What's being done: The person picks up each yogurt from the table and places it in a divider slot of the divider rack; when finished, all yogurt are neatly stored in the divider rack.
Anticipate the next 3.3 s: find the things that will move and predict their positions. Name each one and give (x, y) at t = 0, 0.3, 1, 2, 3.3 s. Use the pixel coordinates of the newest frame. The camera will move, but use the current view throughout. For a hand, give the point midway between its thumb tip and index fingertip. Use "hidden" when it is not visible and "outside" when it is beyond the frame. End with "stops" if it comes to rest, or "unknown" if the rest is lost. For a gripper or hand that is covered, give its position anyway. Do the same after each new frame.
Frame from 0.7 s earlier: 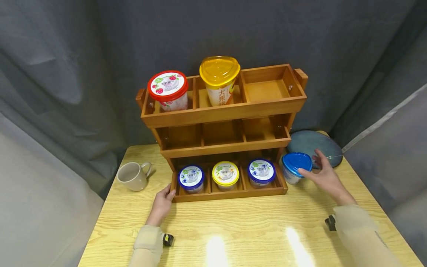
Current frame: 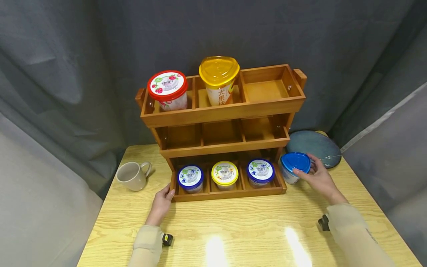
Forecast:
large yogurt cup with translucent blue triangular lid: (294, 167) (296, 168) (339, 166) (320, 64) (270, 73)
right hand: (307, 160) (308, 163) (354, 161) (346, 54) (289, 61)

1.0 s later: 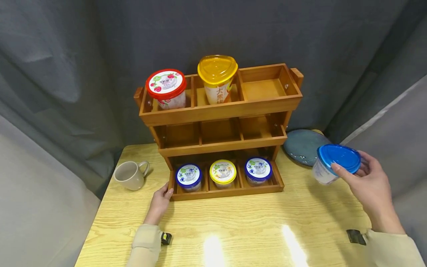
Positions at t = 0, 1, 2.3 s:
large yogurt cup with translucent blue triangular lid: (335, 163) (317, 62) (268, 72)
right hand: (350, 158) (342, 54) (286, 60)

